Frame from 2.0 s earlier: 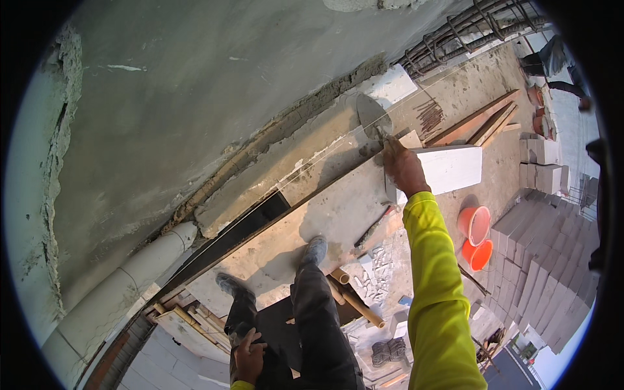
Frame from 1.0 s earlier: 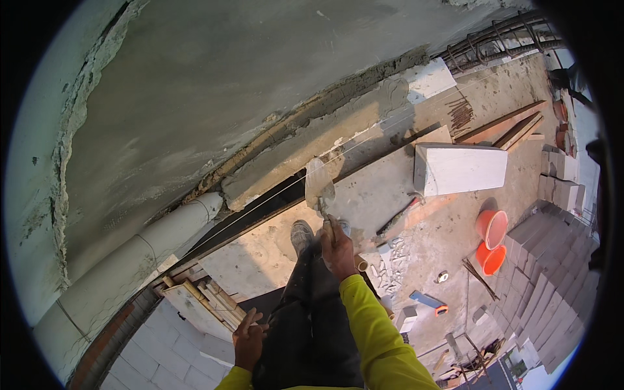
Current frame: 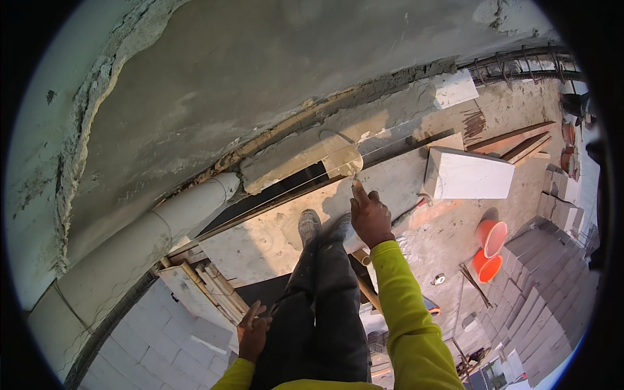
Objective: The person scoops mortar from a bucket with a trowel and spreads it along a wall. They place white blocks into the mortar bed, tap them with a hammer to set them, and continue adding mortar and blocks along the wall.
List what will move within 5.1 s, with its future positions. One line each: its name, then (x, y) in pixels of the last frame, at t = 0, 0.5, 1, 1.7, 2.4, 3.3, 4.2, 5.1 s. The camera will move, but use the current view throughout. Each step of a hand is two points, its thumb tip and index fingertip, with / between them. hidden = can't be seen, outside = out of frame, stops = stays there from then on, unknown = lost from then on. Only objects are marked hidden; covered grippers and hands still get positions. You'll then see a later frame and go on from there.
steel masonry trowel: (345, 162) (363, 167) (285, 195) (348, 159) (430, 264) (493, 268) (491, 239) (491, 239)
large white concrete block: (469, 175) (469, 175) (469, 175) (469, 175) (469, 175) (469, 175) (462, 178) (439, 196)
left hand: (262, 320)/(259, 303) (265, 323)/(258, 305) (261, 325)/(254, 306) (256, 322)/(251, 305) (238, 300)/(236, 277) (312, 238)/(301, 223) (407, 167)/(401, 168) (390, 181)/(384, 190)
right hand: (355, 203)/(358, 184) (360, 208)/(365, 196) (293, 237)/(293, 217) (342, 206)/(349, 183) (417, 304)/(414, 296) (489, 277)/(483, 276) (510, 200)/(510, 200) (505, 182)/(505, 187)

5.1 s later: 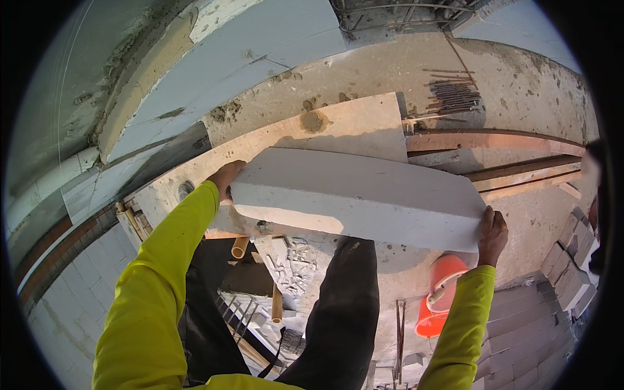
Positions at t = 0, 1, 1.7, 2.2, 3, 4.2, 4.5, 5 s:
large white concrete block: (359, 199) (366, 205) (64, 118) (79, 70) (138, 87) (151, 74) (166, 78) (76, 112)
left hand: (246, 161)/(249, 171) (275, 221)/(301, 194) unknown
right hand: (488, 209)/(488, 219) (431, 266)/(431, 215) unknown

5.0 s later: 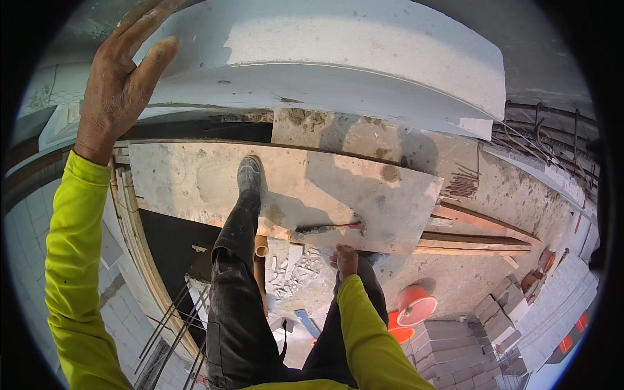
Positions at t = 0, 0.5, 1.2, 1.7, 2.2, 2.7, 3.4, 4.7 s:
large white concrete block: (336, 54) (306, 36) (315, 47) (319, 50) (316, 48) (314, 46) (300, 44) (278, 48)
red-handled claw hammer: (331, 228) (335, 237) (476, 211) (475, 218) (463, 168) (453, 162) (485, 165) (383, 149)
left hand: (166, 48)/(173, 10) (133, 53)/(168, 8) (201, 59)/(206, 15) (256, 81)/(271, 22) unknown
right hand: (338, 244)/(336, 246) (329, 230)/(331, 234) (462, 215)/(467, 202) (474, 216)/(467, 203) (462, 166)/(451, 165) (461, 161)/(453, 157) (477, 157)/(466, 160) (395, 176)/(397, 138)

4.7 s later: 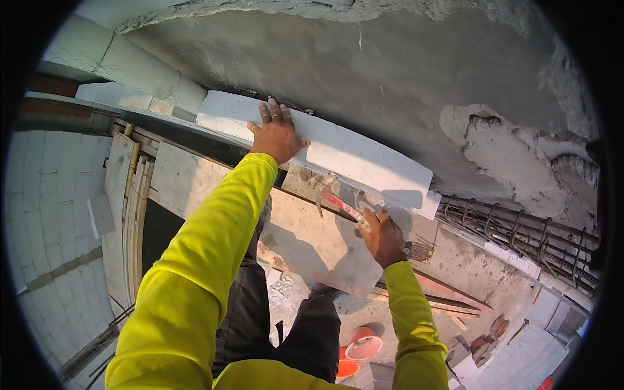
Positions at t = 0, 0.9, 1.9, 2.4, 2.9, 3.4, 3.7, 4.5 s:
large white concrete block: (320, 146) (319, 146) (305, 135) (293, 133) (320, 145) (320, 147) (319, 149) (323, 144)
red-handled claw hammer: (356, 214) (377, 189) (274, 97) (252, 103) (360, 159) (394, 192) (410, 201) (357, 317)
left hand: (303, 140)/(280, 105) (303, 142)/(280, 106) (299, 144)/(289, 123) (305, 143)/(294, 120) (295, 143)/(282, 124) (293, 148)/(279, 123) (292, 151)/(276, 123) (291, 141)/(275, 115)
right hand: (359, 229)/(365, 211) (374, 206)/(385, 189) (284, 123)/(285, 100) (260, 113)/(265, 97) (364, 181)/(373, 170) (391, 205)/(401, 195) (407, 212)/(417, 202) (353, 321)/(351, 324)

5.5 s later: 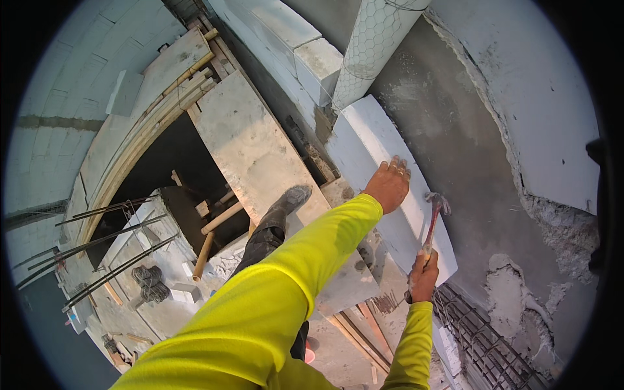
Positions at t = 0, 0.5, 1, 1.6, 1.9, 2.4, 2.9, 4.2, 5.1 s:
red-handled claw hammer: (427, 246) (410, 187) (431, 224) (441, 235) stops
left hand: (398, 185)/(406, 166) (243, 237)/(234, 216) (175, 281)/(168, 267) (212, 213)/(207, 197) (281, 233)/(285, 207) (319, 268)/(326, 250) (411, 326)/(418, 312) outside outside/(410, 388)
right hand: (420, 249)/(423, 247) (404, 198)/(409, 193) (432, 242)/(441, 230) (304, 348)/(321, 336) (254, 382)/(261, 382) (260, 370)/(260, 367) (263, 370)/(259, 360) outside outside

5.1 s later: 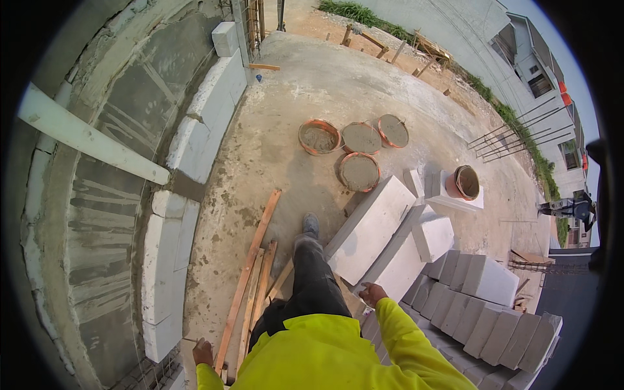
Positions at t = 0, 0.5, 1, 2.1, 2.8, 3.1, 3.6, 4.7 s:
steel masonry trowel: (295, 387) (295, 387) (295, 387) (295, 387) (295, 387) (295, 387) (296, 387) outside
orange bucket of mortar: (359, 173) (360, 171) (347, 171) (224, 309) outside outside outside outside
left hand: (208, 344)/(205, 339) (266, 365)/(261, 367) (314, 364)/(311, 367) outside/(340, 389) outside outside outside outside
right hand: (358, 290)/(362, 283) (340, 167)/(344, 168) (333, 131)/(333, 137) (199, 291)/(212, 292) (203, 389)/(206, 384) outside outside outside

